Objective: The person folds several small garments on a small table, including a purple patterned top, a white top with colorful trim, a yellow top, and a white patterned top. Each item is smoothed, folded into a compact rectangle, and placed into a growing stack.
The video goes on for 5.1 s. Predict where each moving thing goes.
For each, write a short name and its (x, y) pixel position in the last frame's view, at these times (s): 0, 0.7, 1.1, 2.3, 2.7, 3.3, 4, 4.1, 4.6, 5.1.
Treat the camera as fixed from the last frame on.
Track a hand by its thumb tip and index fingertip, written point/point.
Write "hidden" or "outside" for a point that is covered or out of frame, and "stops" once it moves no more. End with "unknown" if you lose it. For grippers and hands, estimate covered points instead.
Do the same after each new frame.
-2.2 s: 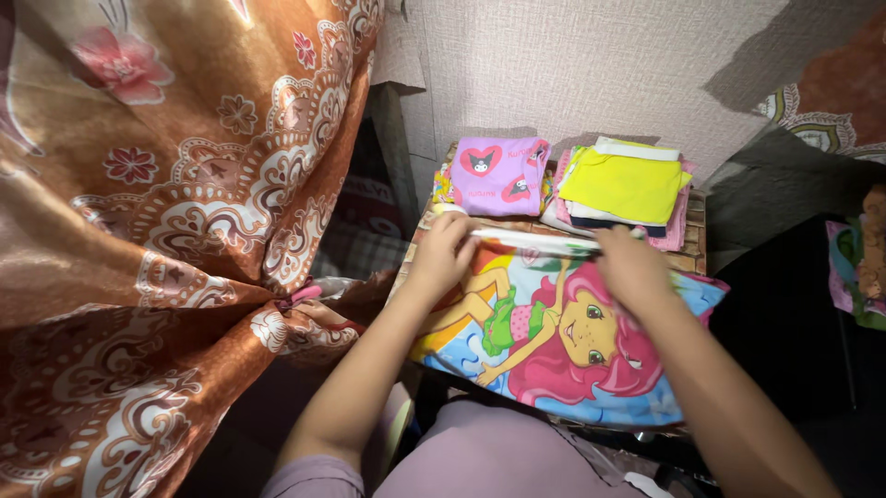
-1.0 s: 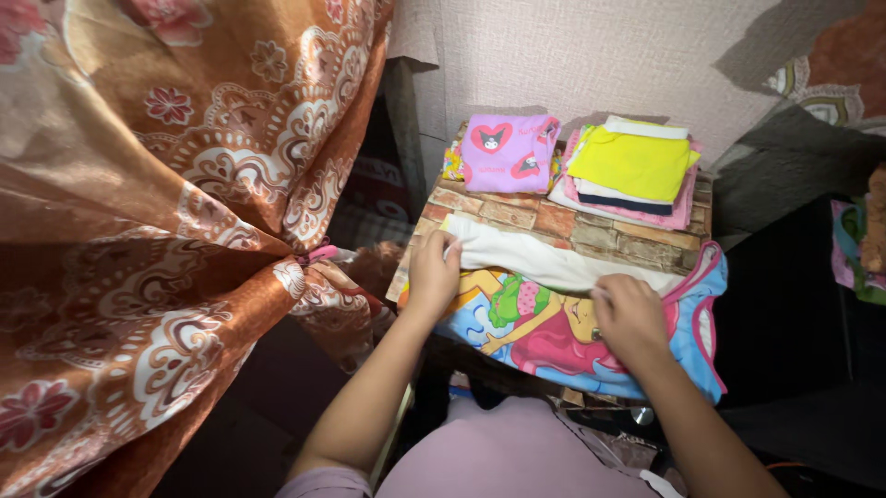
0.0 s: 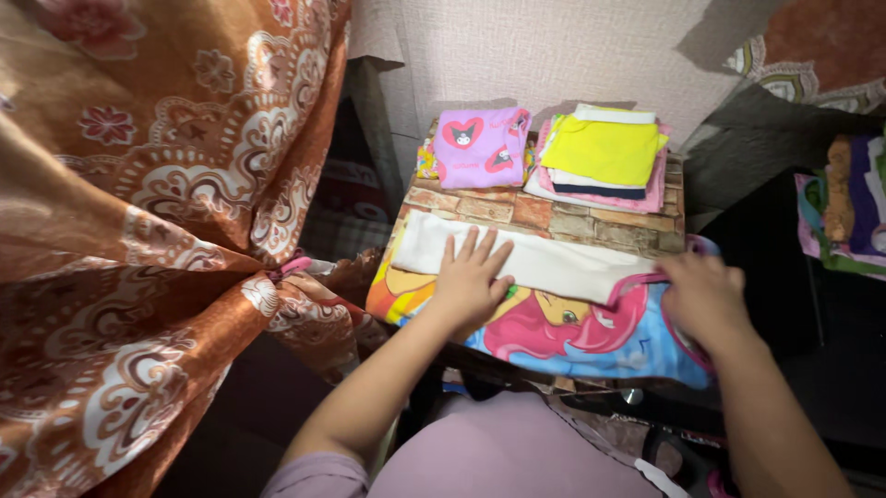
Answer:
cartoon-print tank top with white back and pink trim: (547, 297) (544, 299) (532, 276) (535, 269) (584, 256) (583, 281) (570, 283) (573, 282) (570, 285) (641, 287)
left hand: (511, 280)/(509, 241) (498, 350)/(518, 327) (459, 292)/(460, 282) (429, 255)/(407, 242) (512, 252)/(518, 221) (516, 277)/(505, 224) (507, 286)/(505, 247) (499, 284)/(498, 248) (504, 304)/(502, 241) (623, 324)/(633, 250)
right hand: (671, 289)/(662, 264) (566, 370)/(549, 340) (598, 291)/(588, 294) (515, 303)/(510, 259) (627, 233)/(570, 227) (639, 324)/(639, 284) (596, 292)/(589, 274) (610, 288)/(602, 271) (599, 285)/(589, 253) (682, 270)/(623, 260)

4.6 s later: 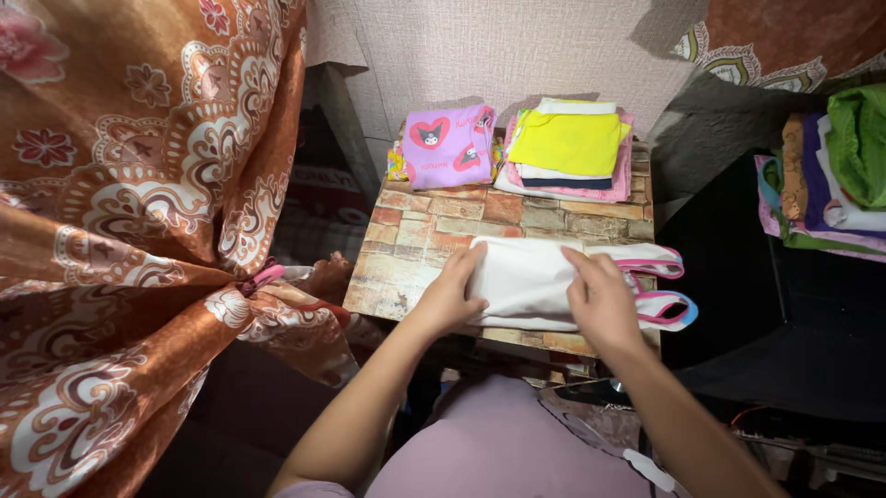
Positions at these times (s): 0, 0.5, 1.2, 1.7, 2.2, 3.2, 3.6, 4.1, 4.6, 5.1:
cartoon-print tank top with white back and pink trim: (547, 284) (613, 282) (604, 281) (528, 216) (446, 113) (459, 137) stops
yellow cartoon-print garment: (568, 141) (568, 141) (568, 141) (568, 141) (568, 141) (541, 224) (566, 273) (571, 298) (602, 293) (553, 276)
left hand: (485, 305)/(479, 244) (595, 319)/(602, 245) (586, 291)/(544, 248) (501, 203)/(510, 180) (439, 134)/(431, 106) (528, 228)/(540, 207) (537, 255)/(527, 230) (544, 248)/(544, 261) (544, 291)/(544, 284) (492, 238)/(561, 254)
right hand: (576, 281)/(565, 250) (654, 262)/(600, 255) (612, 286)/(650, 248) (561, 213)/(560, 194) (464, 125)/(463, 102) (561, 231)/(558, 218) (607, 263)/(608, 239) (630, 282)/(624, 253) (691, 261)/(649, 254) (600, 307)/(590, 268)

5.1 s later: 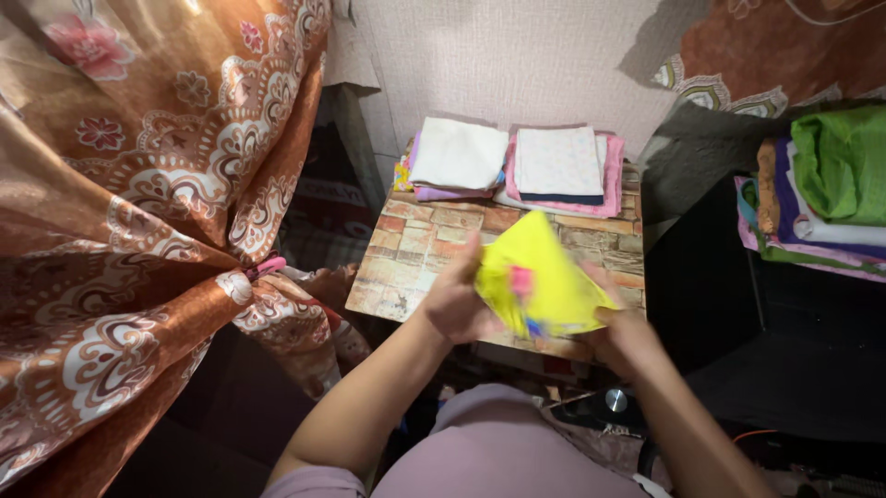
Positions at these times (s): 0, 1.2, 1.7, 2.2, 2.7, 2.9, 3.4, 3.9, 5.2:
yellow cartoon-print garment: (540, 281) (552, 278) (520, 305) (567, 291) (556, 314) (565, 291) (567, 205) (542, 247) (525, 313)
left hand: (480, 237)/(542, 252) (530, 282)/(540, 246) (479, 249)/(534, 251) (495, 268)/(507, 261) (537, 278)/(559, 295) (497, 250)/(514, 246) (494, 185)/(497, 162) (465, 277)/(473, 252) (452, 277)/(442, 270)
right hand: (584, 312)/(576, 276) (596, 265)/(579, 255) (609, 272)/(595, 243) (631, 256)/(617, 249) (581, 285)/(550, 281) (627, 278)/(599, 260) (647, 205)/(624, 191) (601, 297)/(601, 263) (606, 289)/(609, 293)

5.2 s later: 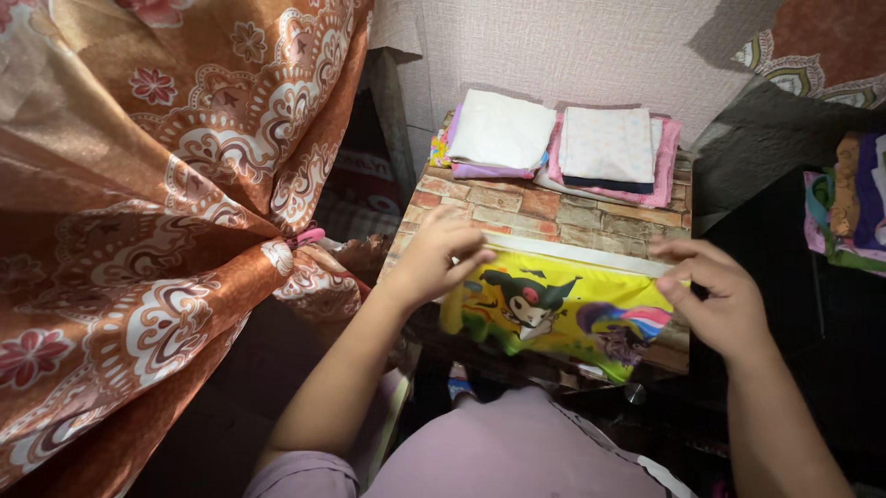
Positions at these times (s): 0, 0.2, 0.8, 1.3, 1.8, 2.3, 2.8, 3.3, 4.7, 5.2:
yellow cartoon-print garment: (561, 302) (563, 300) (581, 291) (605, 311) (595, 239) (564, 269) (569, 276) (545, 213) (504, 134) (504, 134)
white patterned camisole: (606, 144) (606, 144) (606, 144) (606, 144) (606, 144) (606, 144) (606, 144) (606, 144) (595, 228) (574, 255)
left hand: (495, 260)/(485, 252) (481, 240)/(482, 237) (580, 249)/(583, 235) (652, 266)/(630, 228) (542, 267)/(563, 259) (511, 299)/(525, 269) (541, 258)/(517, 224) (541, 187)/(551, 191) (570, 237)/(569, 213) (552, 255)/(545, 223)
right hand: (657, 284)/(659, 288) (663, 286)/(679, 276) (628, 273)/(624, 255) (624, 309)/(609, 292) (635, 284)/(633, 263) (580, 309)/(576, 290) (611, 276)/(632, 250) (551, 250)/(563, 193) (617, 197)/(615, 192) (618, 256)/(612, 258)

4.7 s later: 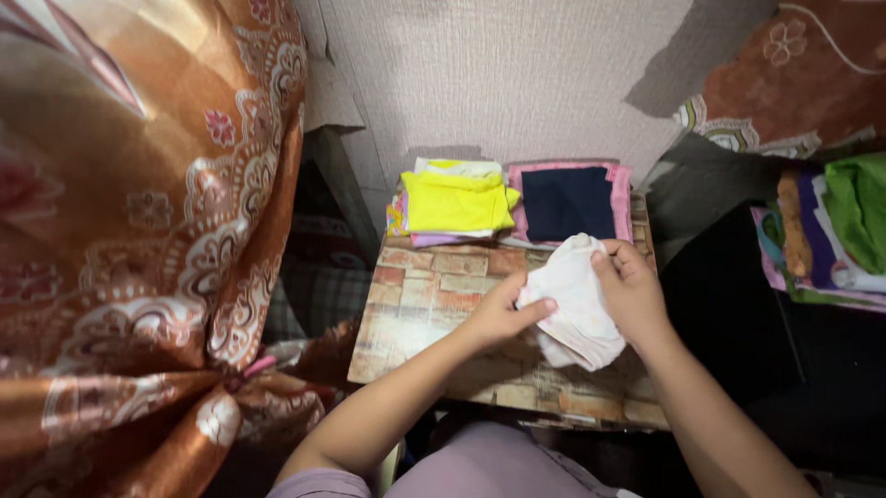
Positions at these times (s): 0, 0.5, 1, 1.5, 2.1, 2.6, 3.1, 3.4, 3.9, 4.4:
white patterned camisole: (574, 302) (551, 319) (571, 327) (589, 357) (555, 351) (553, 338) (631, 363) (613, 369) (594, 340) (530, 330)
left hand: (548, 304)/(544, 274) (532, 328)/(519, 293) (474, 284)/(493, 281) (543, 350)/(523, 312) (555, 353)/(545, 312) (496, 301)/(520, 301) outside/(614, 485) (577, 421)/(580, 423) (536, 363)/(535, 327) (525, 336)/(531, 304)
right hand: (591, 256)/(588, 248) (601, 316)/(595, 319) (651, 314)/(627, 311) (666, 325)/(646, 324) (581, 352)/(580, 328) (634, 335)/(635, 326) (591, 337)/(570, 315) (590, 330)/(564, 309) (639, 356)/(662, 291) (667, 319)/(625, 312)

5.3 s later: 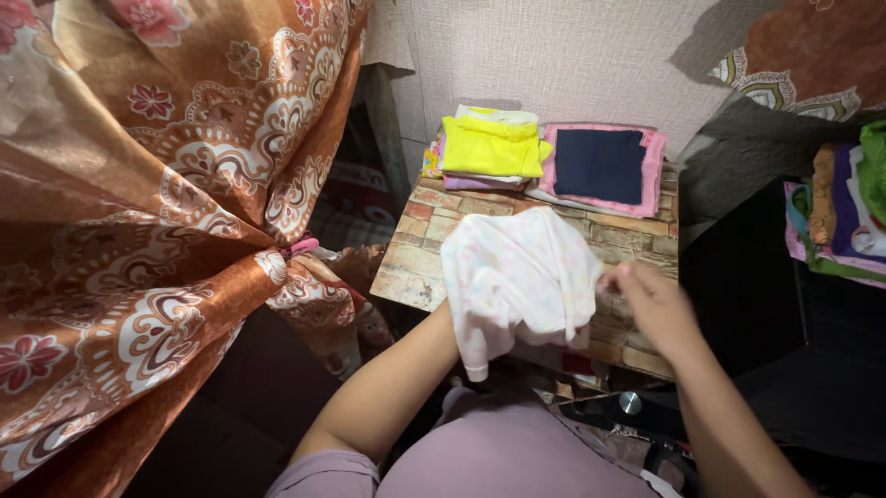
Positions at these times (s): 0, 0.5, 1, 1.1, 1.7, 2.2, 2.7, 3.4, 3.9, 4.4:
white patterned camisole: (521, 279) (534, 278) (526, 286) (524, 288) (565, 203) (545, 248) (560, 302) (554, 310) (560, 313) (565, 313)
left hand: (528, 253)/(544, 240) (463, 230)/(511, 238) (497, 244)/(505, 247) (502, 238)/(521, 247) (469, 182)/(488, 173) (461, 251)/(469, 249) (511, 259)/(494, 238) (488, 254)/(481, 241) (498, 265)/(487, 258) (488, 271)/(477, 262)
right hand: (612, 275)/(602, 275) (665, 255)/(643, 246) (588, 297)/(614, 239) (563, 318)/(567, 272) (657, 225)/(662, 207) (609, 301)/(622, 300) (601, 286)/(623, 264) (601, 312)/(619, 306) (620, 295)/(630, 289) (652, 270)/(652, 260)

